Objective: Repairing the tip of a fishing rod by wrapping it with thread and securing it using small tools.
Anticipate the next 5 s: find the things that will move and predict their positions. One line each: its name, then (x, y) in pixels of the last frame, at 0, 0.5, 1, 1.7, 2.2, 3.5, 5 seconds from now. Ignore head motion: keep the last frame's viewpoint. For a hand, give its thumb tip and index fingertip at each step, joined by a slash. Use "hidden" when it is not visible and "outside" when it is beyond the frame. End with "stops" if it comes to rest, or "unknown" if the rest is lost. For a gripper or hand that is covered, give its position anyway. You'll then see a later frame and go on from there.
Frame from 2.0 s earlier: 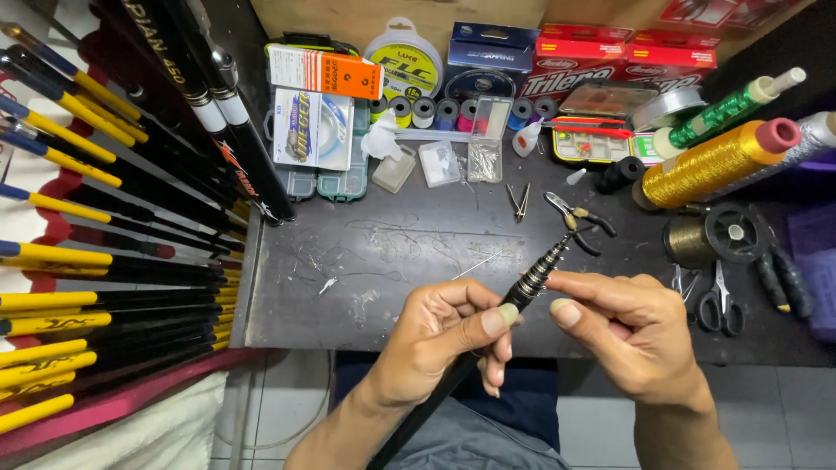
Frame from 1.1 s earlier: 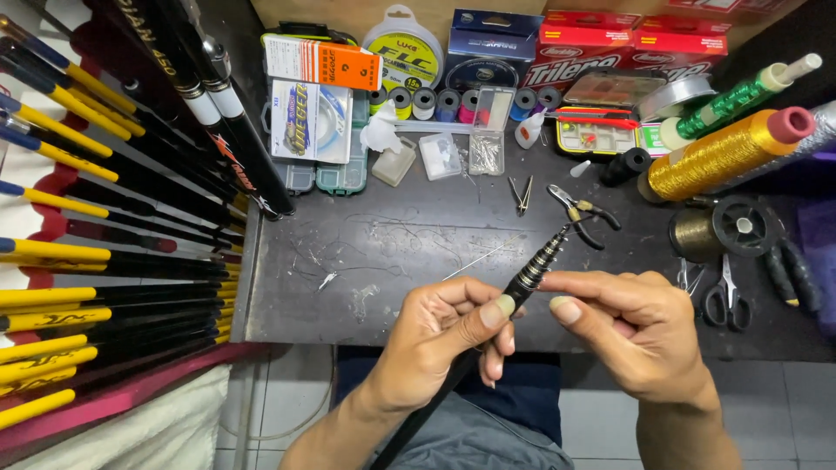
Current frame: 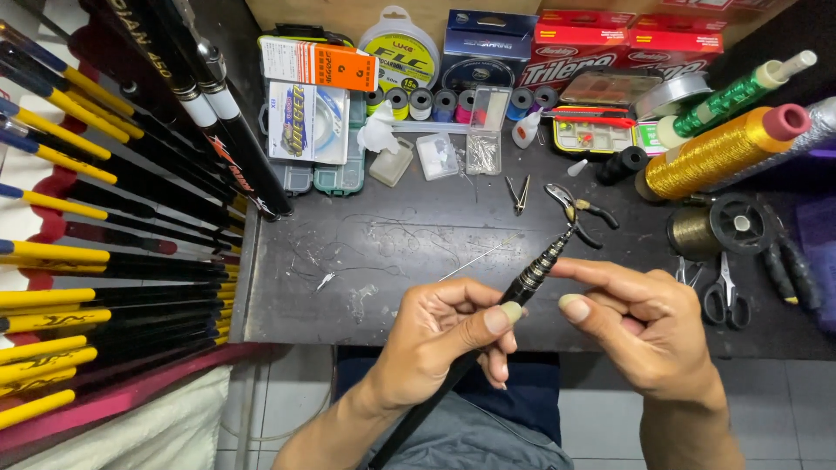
left hand: (506, 320)/(514, 320) (523, 335)/(500, 314) (520, 336)/(499, 315) (516, 321)/(510, 322) (515, 327)/(531, 311) (529, 333)/(510, 325) (517, 319)/(538, 317)
right hand: (567, 302)/(550, 268) (561, 309)/(547, 277) (564, 307)/(544, 287) (563, 307)/(547, 273) (566, 307)/(553, 273) (570, 313)/(561, 265) (569, 310)/(555, 282)

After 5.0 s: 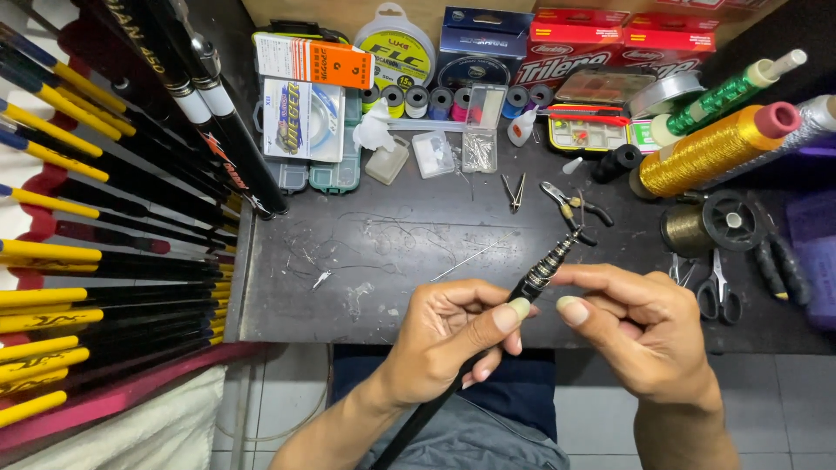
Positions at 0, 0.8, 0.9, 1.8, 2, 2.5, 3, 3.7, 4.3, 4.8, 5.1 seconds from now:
black telescopic fishing rod: (475, 350) (477, 353) (477, 351) (477, 349) (477, 352) (477, 349) (487, 343) stops
left hand: (514, 316)/(534, 314) (514, 314)/(534, 318) (511, 312)/(535, 318) (511, 309)/(520, 314) (513, 318)/(519, 308) (510, 309)/(530, 315) (536, 343)/(514, 308) (533, 335)/(525, 316) (530, 325)/(512, 281) (531, 323)/(518, 284) (531, 322)/(522, 284)
right hand: (565, 306)/(551, 279) (564, 310)/(554, 280) (564, 309)/(552, 276) (566, 305)/(553, 294) (563, 310)/(554, 307) (568, 306)/(555, 296) (565, 305)/(563, 274) (569, 308)/(561, 263) stops

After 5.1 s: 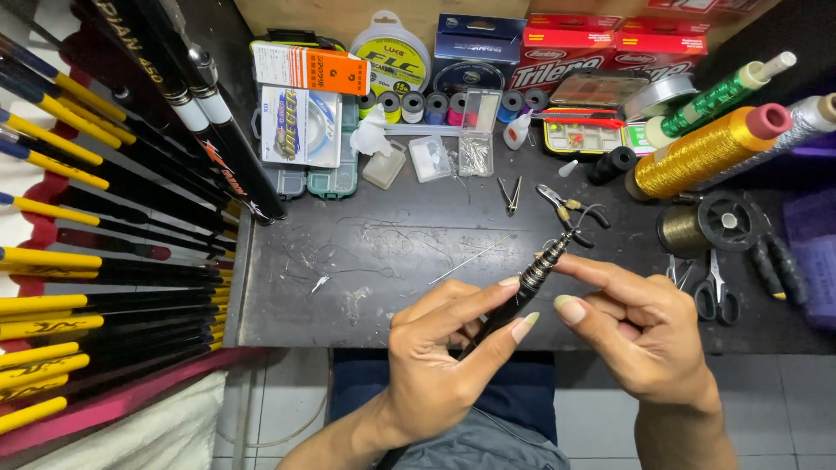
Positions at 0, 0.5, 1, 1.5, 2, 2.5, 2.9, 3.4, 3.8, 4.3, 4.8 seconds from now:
black telescopic fishing rod: (481, 341) (475, 337) (469, 343) (479, 350) (477, 350) (477, 348) (473, 350) (444, 358) (435, 373) (451, 387) (462, 384)
thin wrapping thread: hidden hidden hidden hidden hidden hidden hidden hidden (509, 312) (522, 284) (519, 277)
left hand: (524, 324)/(514, 287) (520, 321)/(509, 279) (502, 315)/(509, 267) (515, 316)/(516, 326) (513, 320)/(524, 312) (494, 278)/(545, 319) (518, 297)/(528, 336) (482, 302)/(494, 337) (477, 316)/(487, 349) (498, 337)/(502, 374) (514, 334)/(513, 375)
right hand: (564, 306)/(553, 263) (559, 306)/(542, 270) (566, 300)/(551, 255) (563, 305)/(551, 263) (565, 303)/(553, 268) (563, 305)/(551, 270) (554, 311)/(539, 275) (555, 286)/(547, 257) (524, 335)/(537, 340) (532, 260)/(538, 272) (528, 248)/(534, 261)

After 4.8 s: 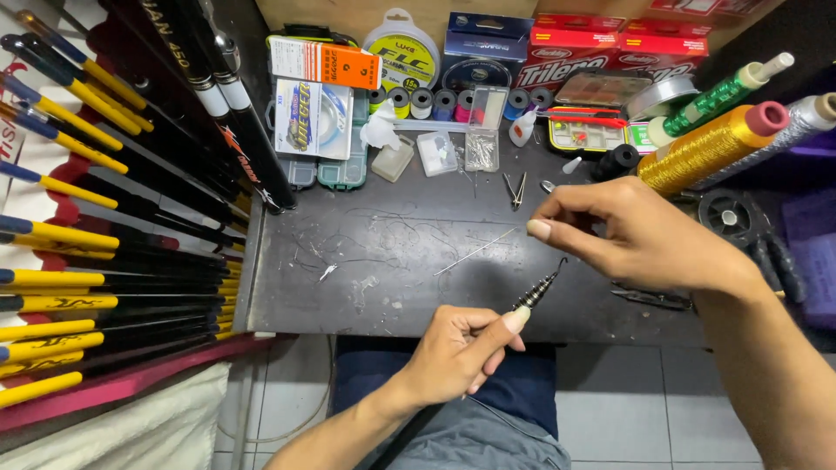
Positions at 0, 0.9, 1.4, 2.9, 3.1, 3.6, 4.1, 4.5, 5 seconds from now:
black telescopic fishing rod: (468, 366) (447, 354) (420, 333) (404, 321) (419, 329) (424, 328) (426, 329) (424, 316) (424, 313)
thin wrapping thread: (525, 261) (541, 256) (565, 279) hidden hidden (484, 288) (533, 289) (550, 290) (555, 306)
left hand: (519, 316)/(518, 358) (487, 298)/(497, 337) (456, 274)/(470, 305) (422, 276)/(448, 305) (442, 284)/(469, 319) (451, 276)/(475, 314) (450, 271)/(478, 314) (448, 261)/(475, 303) (448, 255)/(474, 295)
right hand: (534, 233)/(539, 247) (581, 237)/(580, 251) (656, 287)/(645, 296) (784, 420)/outside (648, 306)/(592, 282) (519, 297)/(502, 305) (606, 300)/(603, 310) (651, 303)/(647, 309) (670, 335)/(667, 332)

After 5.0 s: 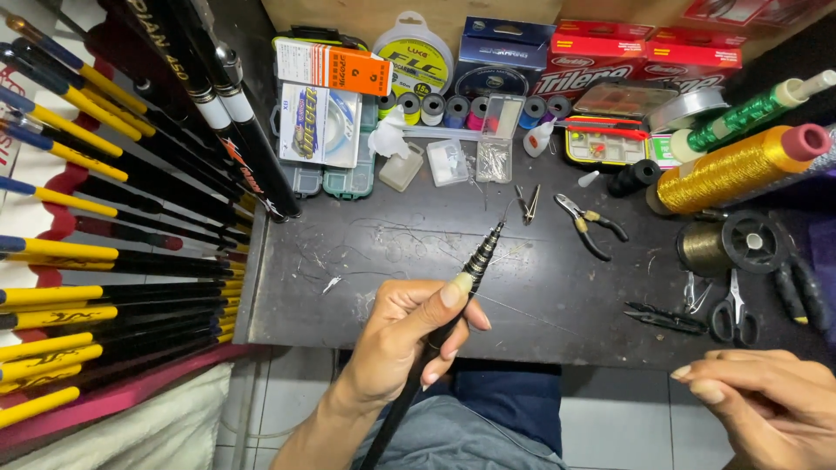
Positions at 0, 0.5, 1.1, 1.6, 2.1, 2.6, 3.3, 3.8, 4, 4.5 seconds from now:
black telescopic fishing rod: (432, 346) (432, 346) (448, 343) (456, 340) (467, 340) (477, 344) (477, 339) (475, 339) (473, 339) (463, 341)
thin wrapping thread: (568, 332) (563, 313) (569, 315) (572, 310) (577, 308) (582, 311) (583, 309) (584, 309) (583, 307) (572, 301)
left hand: (459, 286)/(485, 327) (453, 276)/(490, 332) (486, 323)/(463, 330) (502, 331)/(470, 314) (502, 324)/(507, 311) (509, 321)/(526, 322) (520, 326)/(494, 279) (515, 319)/(503, 283) (513, 316)/(503, 283) (505, 314)/(495, 283)
right hand: (691, 373)/(688, 369) (668, 340)/(670, 340) (659, 335)/(668, 330) (658, 331)/(662, 325) (657, 326)/(659, 325) (649, 326)/(651, 324) (651, 328)/(655, 328) (650, 329)/(652, 329) (650, 328)/(652, 330) (637, 321)/(639, 324)

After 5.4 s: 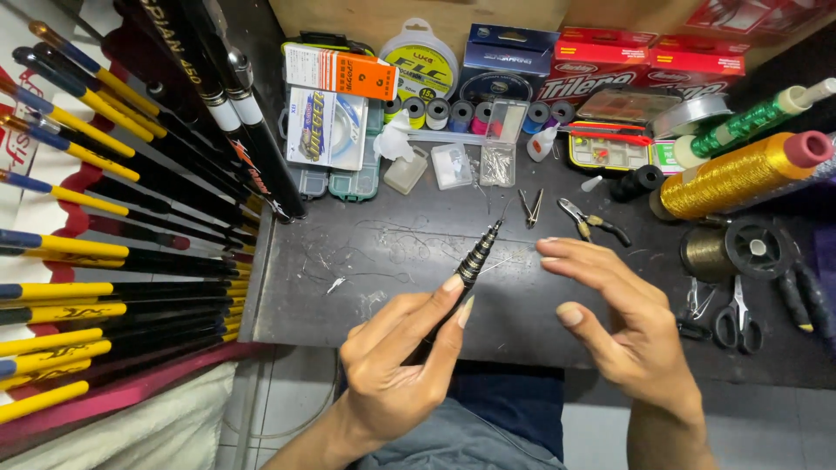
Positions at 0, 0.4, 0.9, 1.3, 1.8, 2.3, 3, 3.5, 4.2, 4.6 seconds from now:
black telescopic fishing rod: (427, 342) (435, 346) (455, 348) (460, 349) (461, 352) (459, 357) (460, 346) stops
left hand: (461, 307)/(454, 285) (469, 312)/(467, 290) (484, 312)/(487, 294) (496, 314)/(492, 292) (498, 318)/(496, 297) (504, 335)/(498, 301) (490, 318)/(506, 282) (493, 310)/(493, 337) (497, 316)/(506, 332) (505, 345)/(505, 312)
right hand: (564, 308)/(546, 267) (505, 317)/(492, 289) (563, 275)/(469, 271) (540, 279)/(528, 279) (565, 293)/(553, 278) (572, 322)/(574, 235) (601, 313)/(605, 226) (607, 308)/(617, 224) stops

